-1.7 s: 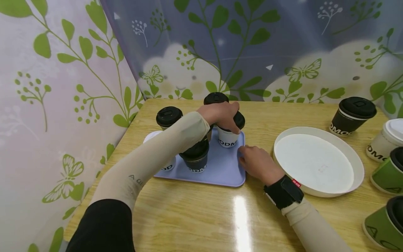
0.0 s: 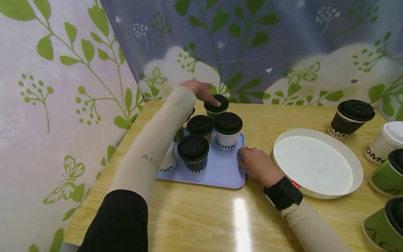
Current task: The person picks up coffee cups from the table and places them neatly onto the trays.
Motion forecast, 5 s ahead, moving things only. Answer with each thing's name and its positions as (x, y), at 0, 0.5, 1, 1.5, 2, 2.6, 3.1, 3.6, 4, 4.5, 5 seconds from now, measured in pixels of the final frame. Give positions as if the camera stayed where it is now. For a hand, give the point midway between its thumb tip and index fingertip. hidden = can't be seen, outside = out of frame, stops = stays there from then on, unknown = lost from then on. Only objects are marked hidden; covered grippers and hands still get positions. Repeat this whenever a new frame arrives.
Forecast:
green coffee cup with black lid: (216, 108) (216, 107) (216, 107) (217, 107) (217, 106) (215, 104) (216, 101) (219, 93) (221, 83) (225, 74) (225, 77)
left hand: (215, 95) (222, 99) (224, 101) unknown

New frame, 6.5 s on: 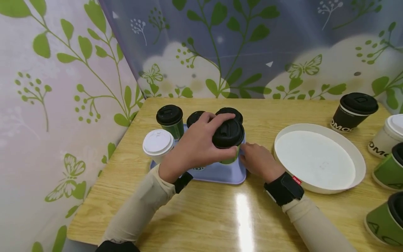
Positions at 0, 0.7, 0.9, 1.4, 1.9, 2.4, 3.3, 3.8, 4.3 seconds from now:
green coffee cup with black lid: (228, 142) (228, 148) (227, 149) (228, 152) stops
left hand: (233, 132) (233, 140) (232, 141) (232, 144) (233, 144) (234, 144) (235, 144) (240, 135) (279, 148)
right hand: (239, 153) (238, 150) (239, 152) (238, 153) (238, 153) (237, 152) (237, 152) (248, 141) (297, 133)

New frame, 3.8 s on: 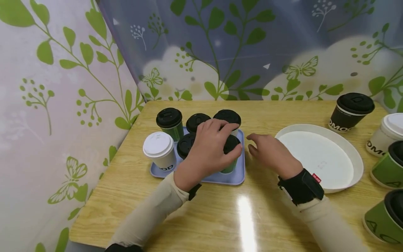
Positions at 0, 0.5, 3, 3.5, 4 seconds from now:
left hand: (238, 136) (276, 148) (275, 153) stops
right hand: (246, 142) (294, 133) unknown

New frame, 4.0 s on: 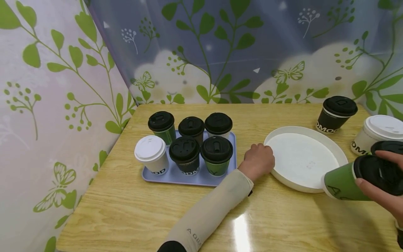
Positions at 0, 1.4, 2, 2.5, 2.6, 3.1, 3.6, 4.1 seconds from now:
green coffee cup with black lid: hidden (319, 142) (311, 137) (307, 135) (305, 135) (302, 132) (303, 130) (306, 129)

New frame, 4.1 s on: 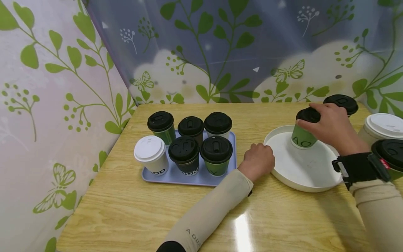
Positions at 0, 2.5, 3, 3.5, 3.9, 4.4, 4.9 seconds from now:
green coffee cup with black lid: (387, 158) (379, 163) (373, 154) (366, 142) (351, 143) (329, 146) (320, 148)
right hand: (298, 113) (380, 141) unknown

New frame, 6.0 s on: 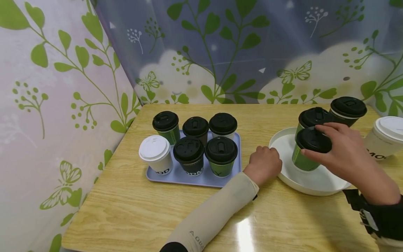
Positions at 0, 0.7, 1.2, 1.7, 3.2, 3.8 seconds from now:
green coffee cup with black lid: (310, 149) (299, 145) (296, 144) (291, 141) (291, 142) (286, 140)
right hand: (305, 139) (294, 137) (290, 136) (285, 133) (285, 134) (281, 133)

